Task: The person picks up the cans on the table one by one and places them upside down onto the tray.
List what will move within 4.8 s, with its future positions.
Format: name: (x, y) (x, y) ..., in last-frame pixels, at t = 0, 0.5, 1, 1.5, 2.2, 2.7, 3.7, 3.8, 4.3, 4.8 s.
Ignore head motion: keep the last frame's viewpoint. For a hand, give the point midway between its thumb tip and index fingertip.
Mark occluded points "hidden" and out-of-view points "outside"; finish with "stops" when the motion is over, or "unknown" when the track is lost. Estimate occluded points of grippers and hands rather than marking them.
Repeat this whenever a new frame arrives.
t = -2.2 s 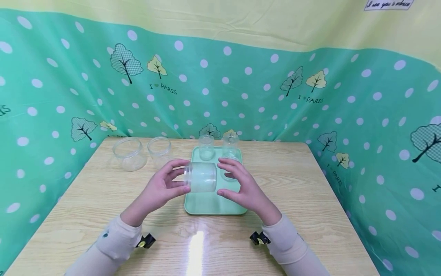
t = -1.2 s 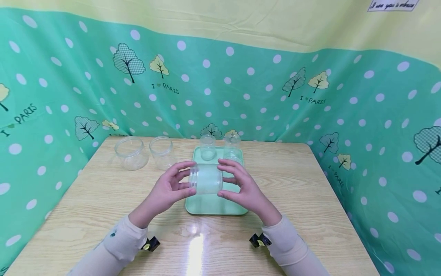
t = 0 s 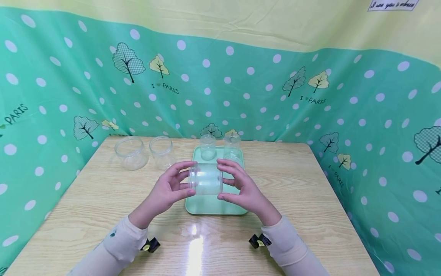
short clear plastic jar: (206, 179) (206, 179) (206, 179) (207, 179) (207, 179) (209, 177) (212, 168) (212, 167) (209, 159) (208, 154)
left hand: (191, 179) (191, 178) (191, 179) (191, 178) (190, 178) (189, 177) (191, 178) (192, 178) (195, 185) (196, 190)
right hand: (216, 183) (215, 184) (216, 184) (216, 184) (217, 184) (219, 181) (222, 173) (222, 172) (220, 163) (216, 157)

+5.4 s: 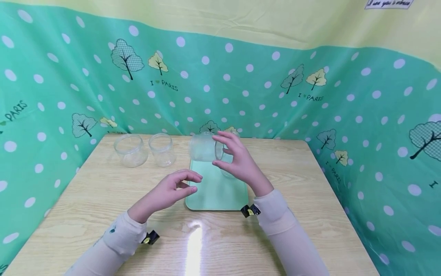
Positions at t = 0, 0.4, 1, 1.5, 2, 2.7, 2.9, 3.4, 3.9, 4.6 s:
short clear plastic jar: (207, 148) (206, 147) (206, 149) (206, 150) (205, 153) (206, 157) (205, 159) stops
left hand: (196, 187) (195, 187) (195, 187) (195, 188) (194, 188) (195, 190) (196, 193) (197, 198) (200, 201) (199, 203)
right hand: (210, 150) (208, 148) (205, 151) (203, 149) (200, 152) (200, 157) (200, 158) (201, 160) stops

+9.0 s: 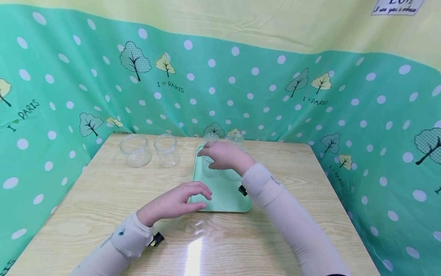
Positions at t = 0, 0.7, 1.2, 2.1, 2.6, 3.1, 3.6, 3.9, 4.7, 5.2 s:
left hand: (205, 206) (205, 205) (204, 205) (203, 203) (203, 202) (204, 203) (204, 203) (204, 203) (202, 201) (197, 194)
right hand: (201, 162) (204, 167) (206, 171) (216, 178) (221, 180) (224, 183) (225, 184) (226, 185) (230, 183) (231, 181)

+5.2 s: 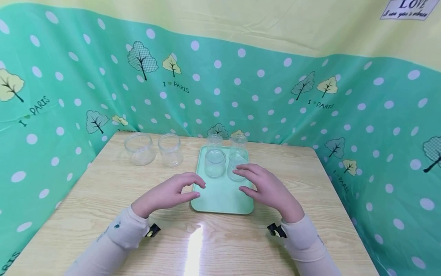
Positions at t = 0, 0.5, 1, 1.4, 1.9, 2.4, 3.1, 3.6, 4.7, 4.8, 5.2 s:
left hand: (200, 194) (192, 190) (189, 188) (187, 179) (181, 158) (177, 144) (178, 143) (176, 147) stops

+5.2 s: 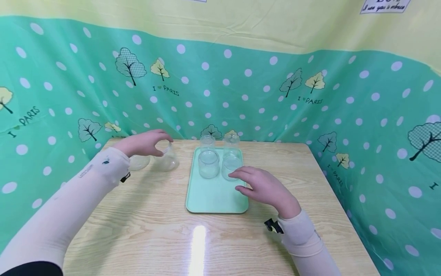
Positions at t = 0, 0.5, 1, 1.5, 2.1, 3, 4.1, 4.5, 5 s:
tall clear plastic jar: (165, 154) (164, 152) (163, 150) (162, 144) (168, 138) (181, 134) (190, 144) (193, 149) (197, 153)
left hand: (164, 149) (160, 145) (157, 144) (155, 143) (159, 138) (168, 139) (171, 149) (174, 154) (177, 158)

